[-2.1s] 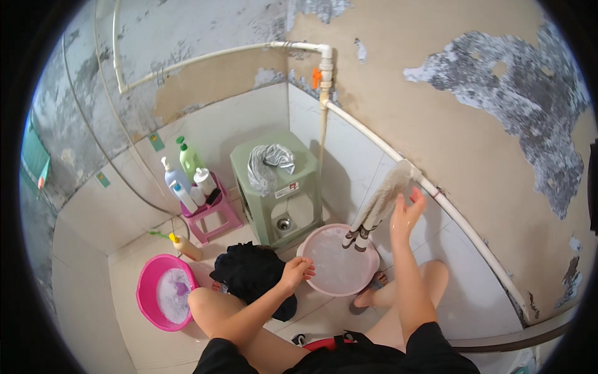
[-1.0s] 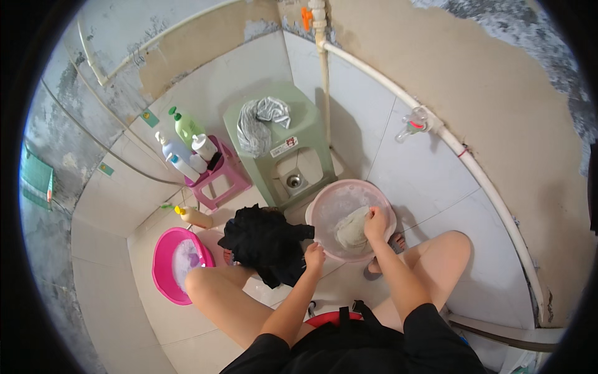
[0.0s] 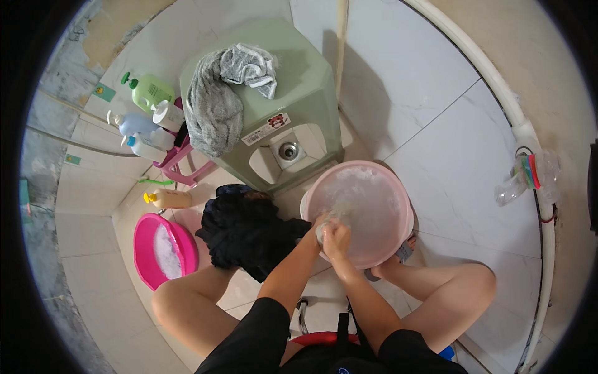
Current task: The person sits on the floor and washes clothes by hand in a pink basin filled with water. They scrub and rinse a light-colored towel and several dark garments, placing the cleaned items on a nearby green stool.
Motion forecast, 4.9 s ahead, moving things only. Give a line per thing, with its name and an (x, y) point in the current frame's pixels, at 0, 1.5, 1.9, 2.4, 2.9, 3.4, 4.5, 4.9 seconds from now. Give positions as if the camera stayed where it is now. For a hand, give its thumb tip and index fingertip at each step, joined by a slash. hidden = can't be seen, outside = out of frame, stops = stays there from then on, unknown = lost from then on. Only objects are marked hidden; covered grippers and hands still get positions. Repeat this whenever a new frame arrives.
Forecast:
cream knitted cloth: (334, 220) (356, 219) (352, 227) (355, 221) (356, 223) (348, 208) (347, 227) (363, 225)
left hand: (337, 213)/(341, 219) (340, 231)/(336, 231) (353, 205)/(364, 212) (351, 211)/(340, 211) (342, 228)/(340, 226) (350, 207)/(350, 209) (343, 209)/(342, 214) (363, 216)/(354, 205)
right hand: (327, 225)/(329, 225) (372, 236)/(378, 228) (355, 216)/(358, 215) (370, 197)/(375, 199) (376, 232)/(384, 224) (341, 218)/(354, 216) (343, 225)/(350, 220) (387, 221)/(395, 217)

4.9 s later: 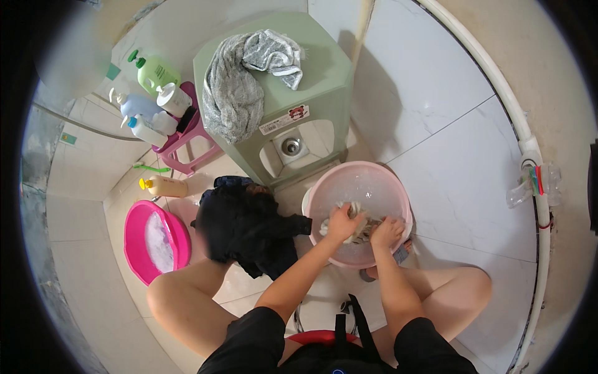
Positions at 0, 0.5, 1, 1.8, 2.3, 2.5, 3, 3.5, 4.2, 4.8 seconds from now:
cream knitted cloth: (358, 226) (370, 223) (360, 235) (342, 233) (343, 221) (352, 211) (342, 219) (338, 225) (346, 227) (360, 219)
left hand: (359, 217)/(350, 206) (332, 222)/(331, 215) (350, 223)/(343, 225) (337, 213)/(331, 211) (332, 209)/(331, 206) (340, 218)/(334, 203) (342, 209)/(338, 209) (333, 207)/(334, 209) (339, 231)/(333, 225) (355, 215)/(349, 207)
right hand: (381, 224)/(389, 220) (369, 236)/(371, 231) (368, 218)/(367, 214) (345, 223)/(350, 218) (360, 211)/(365, 213) (370, 215)/(381, 205) (345, 217)/(352, 217) (347, 210)/(352, 219) (348, 229)/(350, 223) (376, 213)/(378, 211)

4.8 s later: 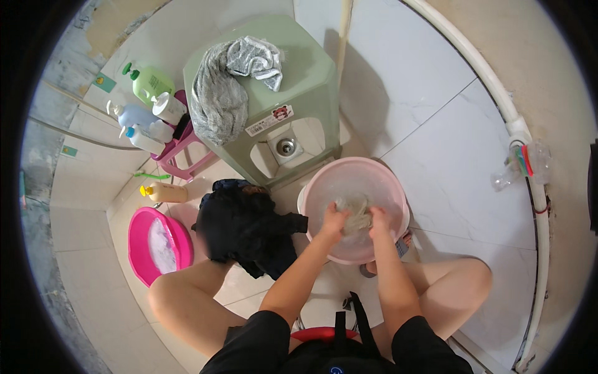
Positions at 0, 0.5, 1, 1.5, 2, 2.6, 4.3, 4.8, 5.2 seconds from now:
cream knitted cloth: (355, 214) (352, 199) (357, 205) (346, 207) (349, 228) (340, 210) (357, 208) (346, 218) (370, 220)
left hand: (349, 210)/(343, 203) (326, 209)/(314, 191) (346, 250)/(343, 241) (335, 225)/(338, 204) (344, 214)/(337, 207) (335, 203)/(331, 199) (329, 242)/(326, 236) (343, 229)/(354, 233) (345, 217)/(356, 212)
right hand: (371, 207)/(373, 206) (377, 218)/(382, 211) (362, 246)/(362, 237) (356, 214)/(367, 202) (355, 222)/(361, 216) (352, 203)/(355, 206) (347, 225)/(360, 212) (353, 237)/(357, 219) (388, 210)/(393, 187)

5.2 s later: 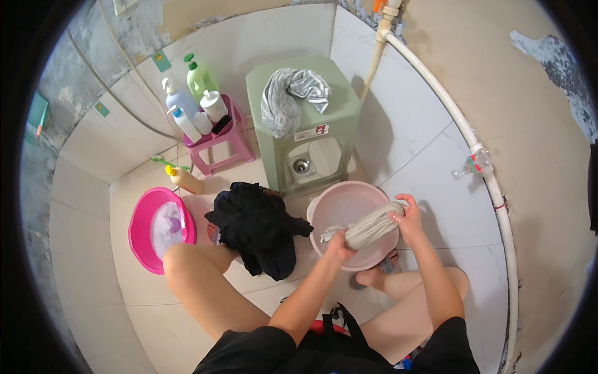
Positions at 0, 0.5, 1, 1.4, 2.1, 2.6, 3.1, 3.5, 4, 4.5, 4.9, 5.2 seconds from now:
cream knitted cloth: (368, 227) (372, 240) (351, 228) (368, 231) (337, 259) (314, 253) (304, 180) (286, 87) (294, 93) stops
pale pink basin: (354, 225) (354, 225) (354, 225) (354, 225) (354, 225) (354, 225) (354, 225) (354, 225) (350, 227) (352, 225) (334, 240) (327, 242)
left hand: (346, 226)/(357, 223) (360, 234)/(379, 231) (336, 220)/(339, 214) (377, 249)/(387, 245) (343, 291)/(345, 288) (306, 247)/(304, 231) (281, 184)/(286, 181) (273, 174)/(276, 168) (290, 231)/(284, 220) (300, 279)/(301, 267) (292, 271)/(296, 262) (273, 255)/(274, 244)
right hand: (384, 215)/(389, 199) (380, 212)/(367, 199) (359, 214)/(364, 214) (356, 211)/(347, 219) (323, 253)/(325, 243) (332, 251)/(335, 234) (313, 200)/(323, 169) (298, 113)/(298, 93) (329, 271)/(333, 264) (324, 264)/(324, 260) (303, 266)/(310, 255) (283, 240)/(299, 226)

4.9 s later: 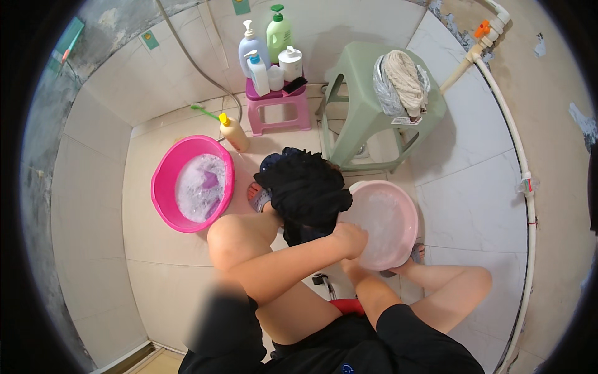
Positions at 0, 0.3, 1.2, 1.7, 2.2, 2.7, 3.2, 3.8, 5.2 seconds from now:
black garment: (307, 191) (307, 191) (318, 188) (389, 204) (377, 221) (353, 219) (361, 233) (363, 234) (359, 236)
left hand: (354, 247)/(357, 239) (341, 228)/(341, 218) (306, 211)/(308, 187) (329, 204)/(329, 194) (340, 193)/(339, 193) (357, 245)/(355, 233) (367, 212)/(363, 213) (359, 215)/(347, 211) (354, 240)/(352, 237)
right hand: (346, 245)/(354, 235) (340, 215)/(358, 205) (327, 214)/(332, 204) (446, 215)/(444, 206) (415, 233)/(416, 230) (364, 250)/(366, 236) (369, 224)/(377, 224) (399, 219)/(404, 219) (373, 238)/(378, 225)

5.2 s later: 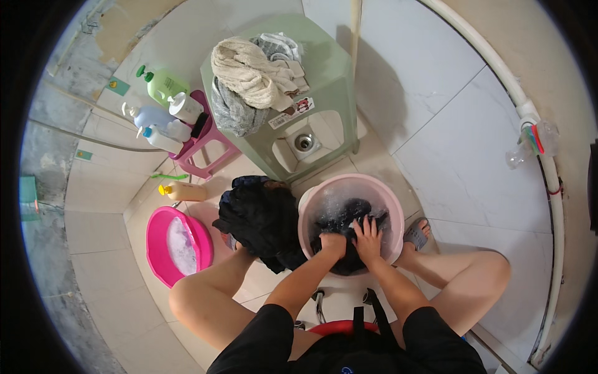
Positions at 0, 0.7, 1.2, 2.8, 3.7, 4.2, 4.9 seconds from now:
black garment: (348, 234) (341, 230) (343, 244) (347, 251) (341, 269) (343, 244) (351, 287)
left hand: (339, 245)/(337, 240) (335, 215)/(339, 222) (330, 241)/(333, 227) (339, 228)/(331, 222) (279, 272)/(274, 263) (298, 238)/(295, 230) (245, 258)/(257, 247)
right hand: (358, 236)/(357, 221) (331, 224)/(335, 230) (351, 229)/(354, 213) (353, 236)/(355, 225) (396, 248)/(405, 231) (381, 248)/(379, 236) (450, 269)/(456, 244)

